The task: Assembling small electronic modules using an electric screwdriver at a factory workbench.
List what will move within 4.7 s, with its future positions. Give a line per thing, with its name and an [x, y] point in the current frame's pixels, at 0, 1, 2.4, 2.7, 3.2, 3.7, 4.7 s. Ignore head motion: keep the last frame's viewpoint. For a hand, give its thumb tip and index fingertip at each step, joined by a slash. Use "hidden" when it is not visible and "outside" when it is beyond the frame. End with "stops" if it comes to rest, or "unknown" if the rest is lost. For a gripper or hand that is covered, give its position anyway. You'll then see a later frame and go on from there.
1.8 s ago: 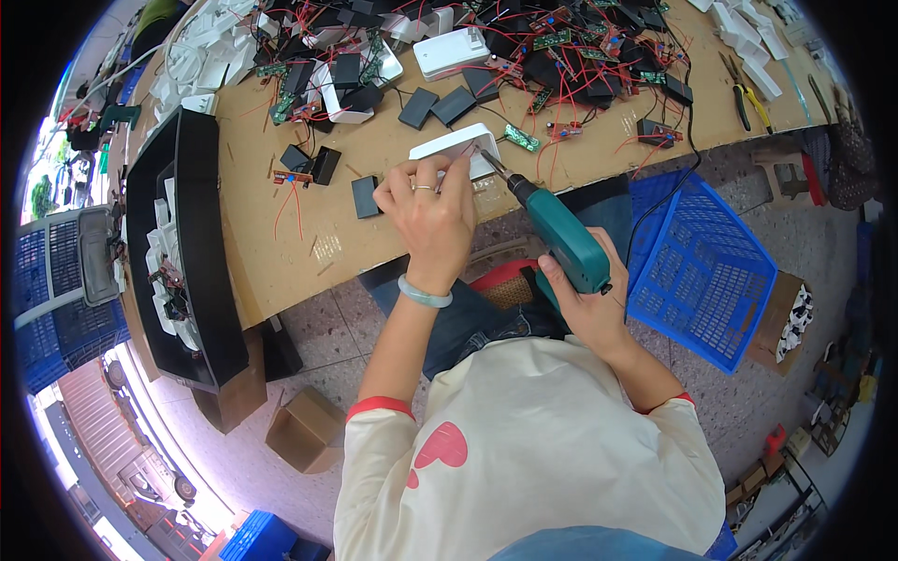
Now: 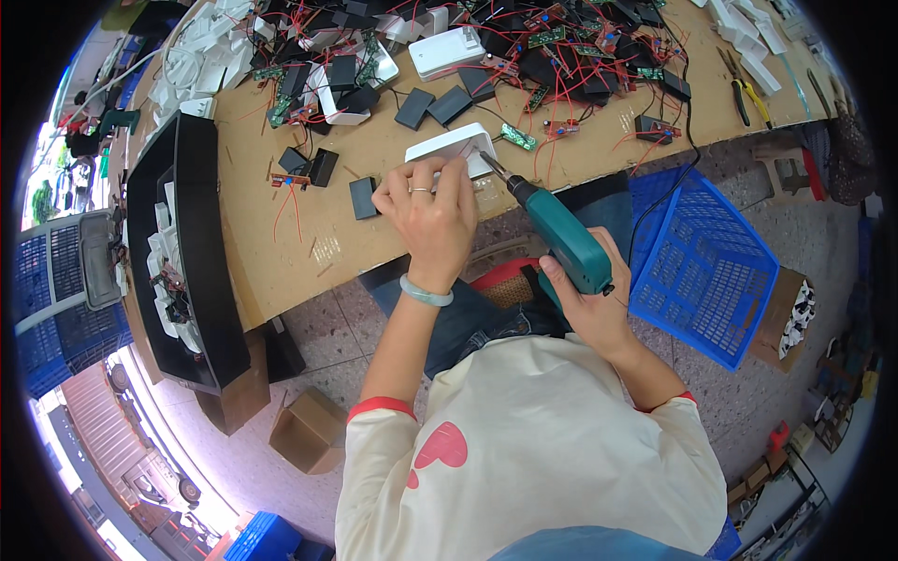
teal electric gun-shaped tool: [564, 238] [601, 254] [634, 243] [627, 235] [643, 222] [667, 222] [627, 208]
white plastic casing: hidden [455, 152] [213, 175] [105, 275] hidden hidden hidden
white plastic casing: [446, 52] [446, 52] [446, 52] [446, 52] [446, 52] [425, 55] [415, 156]
black battery with wired circuit board: hidden [364, 198] [338, 217] [177, 266] hidden hidden hidden
right hand: [542, 261]/[563, 252] [570, 276]/[582, 259] [603, 262]/[611, 238] [596, 254]/[603, 231] [608, 242]/[617, 219] [629, 238]/[637, 214] [589, 234]/[596, 206]

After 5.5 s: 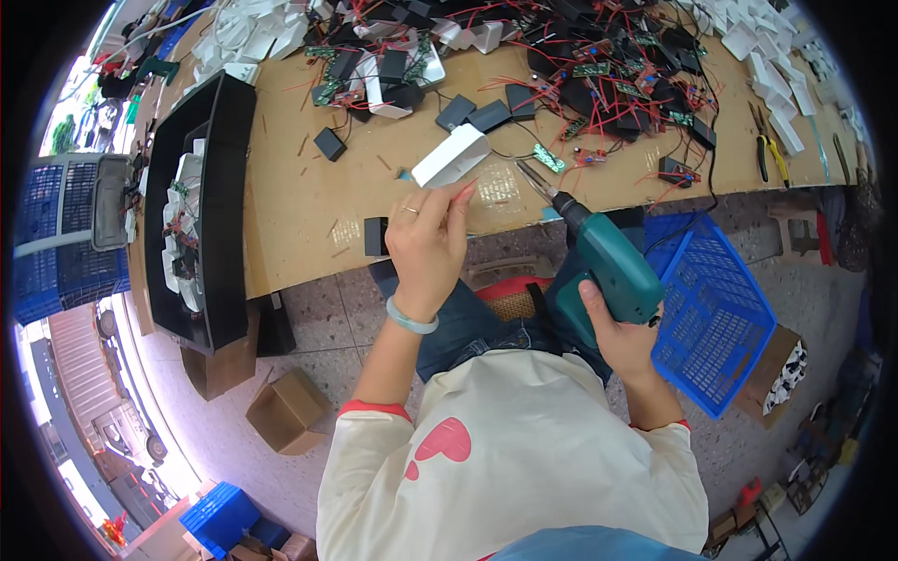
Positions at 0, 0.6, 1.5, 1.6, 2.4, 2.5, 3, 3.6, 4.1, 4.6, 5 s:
teal electric gun-shaped tool: [612, 264] [599, 263] [570, 238] [571, 238] [567, 233] [564, 231] [564, 231] [563, 232] [565, 234] [573, 238] [575, 238]
white plastic casing: [450, 157] [456, 149] [468, 154] [469, 154] [473, 152] stops
left hand: [462, 197]/[458, 190] [447, 158]/[442, 150] [470, 166]/[465, 158] [470, 166]/[464, 157] [471, 160]/[466, 154] stops
right hand: [579, 285]/[592, 268] [566, 284]/[581, 265] [545, 256]/[560, 239] [544, 256]/[560, 240] [540, 251]/[559, 235] [539, 250]/[558, 234] [538, 250]/[559, 235] [539, 249]/[557, 240] [538, 249]/[559, 243] [543, 255]/[561, 241] [545, 255]/[562, 239]

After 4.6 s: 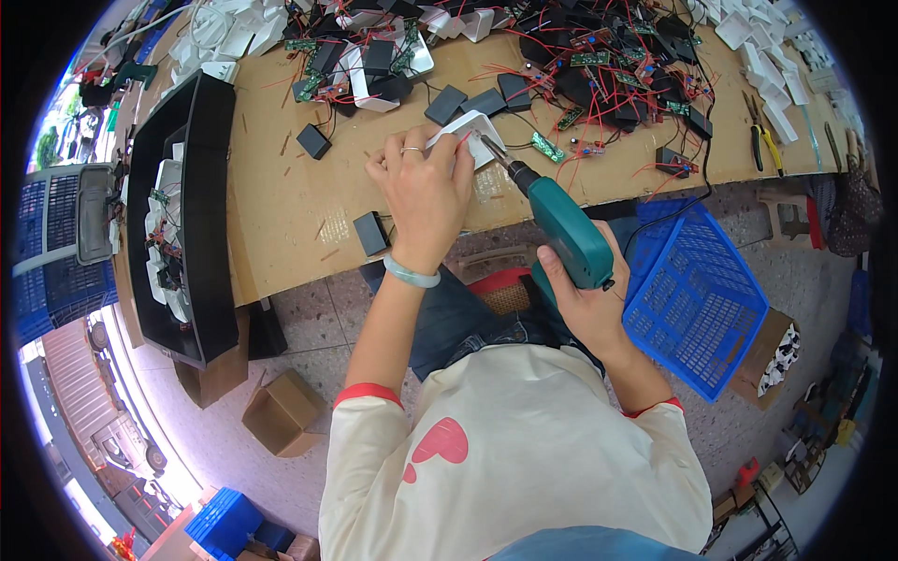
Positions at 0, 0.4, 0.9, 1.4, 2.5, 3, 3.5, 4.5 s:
teal electric gun-shaped tool: [570, 231] [572, 231] [581, 237] [610, 256] [571, 214] stops
left hand: [463, 150]/[454, 144] [462, 151]/[453, 143] [458, 154]/[450, 146] [400, 211]/[401, 207] [461, 150]/[454, 143] stops
right hand: [540, 249]/[557, 234] [542, 250]/[558, 233] [548, 257]/[563, 240] [572, 276]/[587, 259] [544, 234]/[556, 218] stops

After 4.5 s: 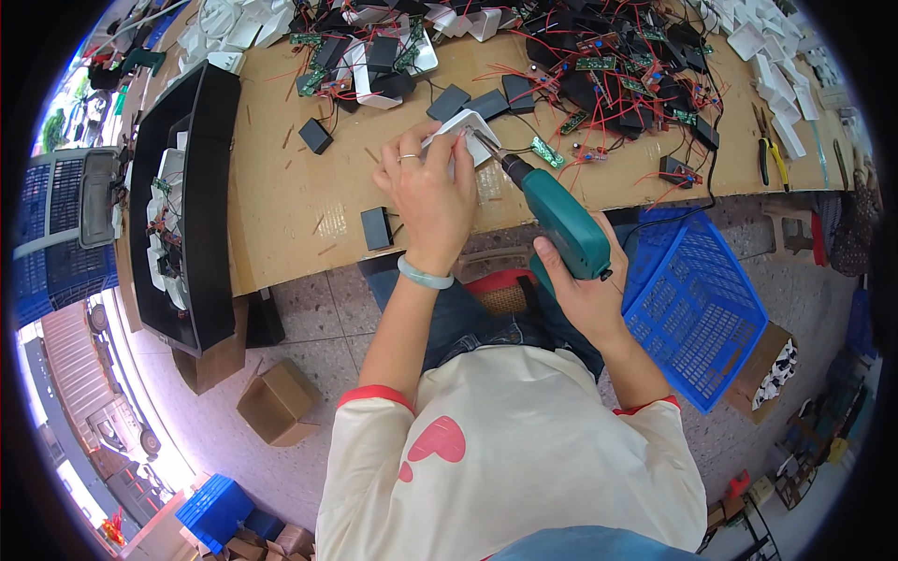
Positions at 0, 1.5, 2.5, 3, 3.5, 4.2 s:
teal electric gun-shaped tool: [564, 223] [563, 224] [618, 256] [628, 263] [598, 256] [573, 240]
left hand: [461, 146]/[454, 138] [462, 145]/[454, 136] [462, 147]/[453, 139] [471, 151]/[457, 140] [468, 165]/[466, 157] [471, 166]/[468, 159]
right hand: [538, 241]/[556, 226] [536, 241]/[555, 228] [569, 273]/[583, 258] [579, 280]/[591, 265] [560, 277]/[573, 260] [542, 257]/[557, 245]

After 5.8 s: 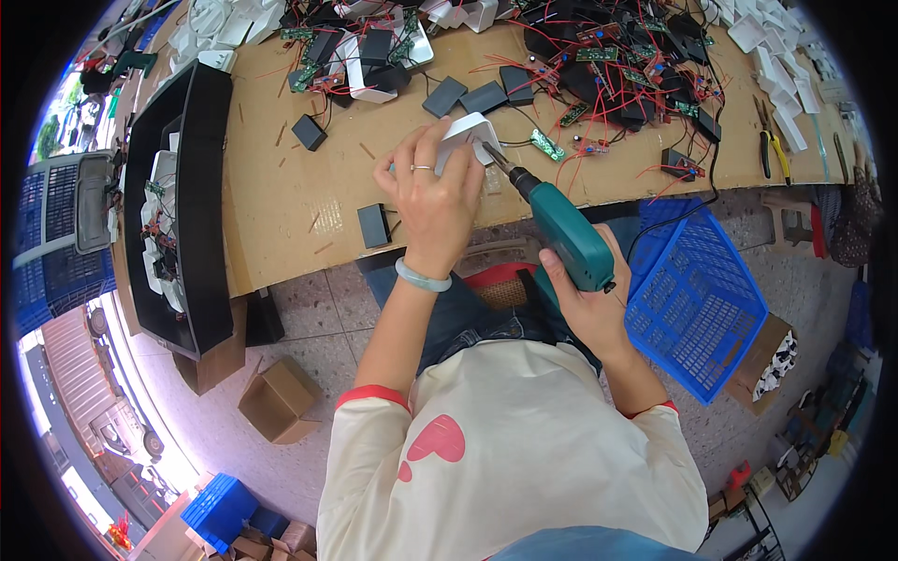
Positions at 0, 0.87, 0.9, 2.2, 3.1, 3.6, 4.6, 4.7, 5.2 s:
teal electric gun-shaped tool: [570, 236] [577, 238] [576, 237] [570, 233] [604, 246] [609, 248] [624, 233] stops
white plastic casing: hidden [465, 143] [465, 143] [466, 141] [460, 139] [461, 137] [161, 194] [161, 196] [145, 215]
right hand: [543, 252]/[563, 247] [546, 257]/[560, 240] [545, 256]/[559, 240] [544, 254]/[560, 237] [562, 269]/[576, 249] [566, 268]/[578, 256] [591, 251]/[601, 226] stops

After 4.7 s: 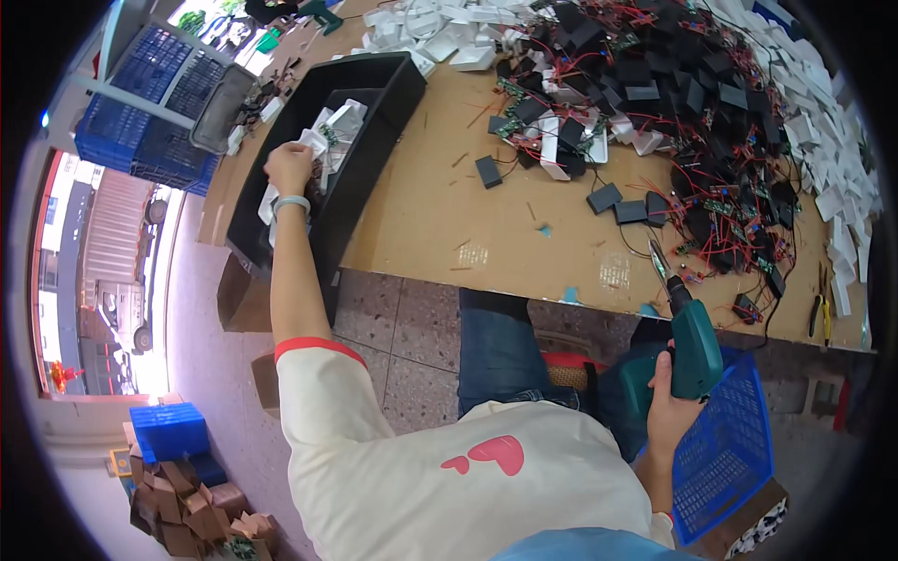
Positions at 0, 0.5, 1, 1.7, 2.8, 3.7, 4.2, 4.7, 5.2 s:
teal electric gun-shaped tool: [692, 346] [691, 344] [687, 337] [690, 343] [652, 380] [634, 355] [630, 345] stops
white plastic casing: [550, 147] [542, 133] [532, 204] [576, 247] [576, 247] [583, 244] stops
black battery with wired circuit board: [488, 171] [488, 171] [488, 171] [495, 177] [499, 234] stops
left hand: [305, 143]/[297, 146] [569, 166]/[541, 129] [496, 203]/[498, 167] [520, 171]/[519, 137] [566, 260]/[571, 253] [579, 253]/[581, 248] stops
right hand: [664, 353]/[676, 337] [661, 351]/[675, 337] [655, 346]/[668, 330] [658, 351]/[674, 335] [624, 383]/[641, 371] [608, 359]/[625, 353] [605, 351]/[621, 345] unknown

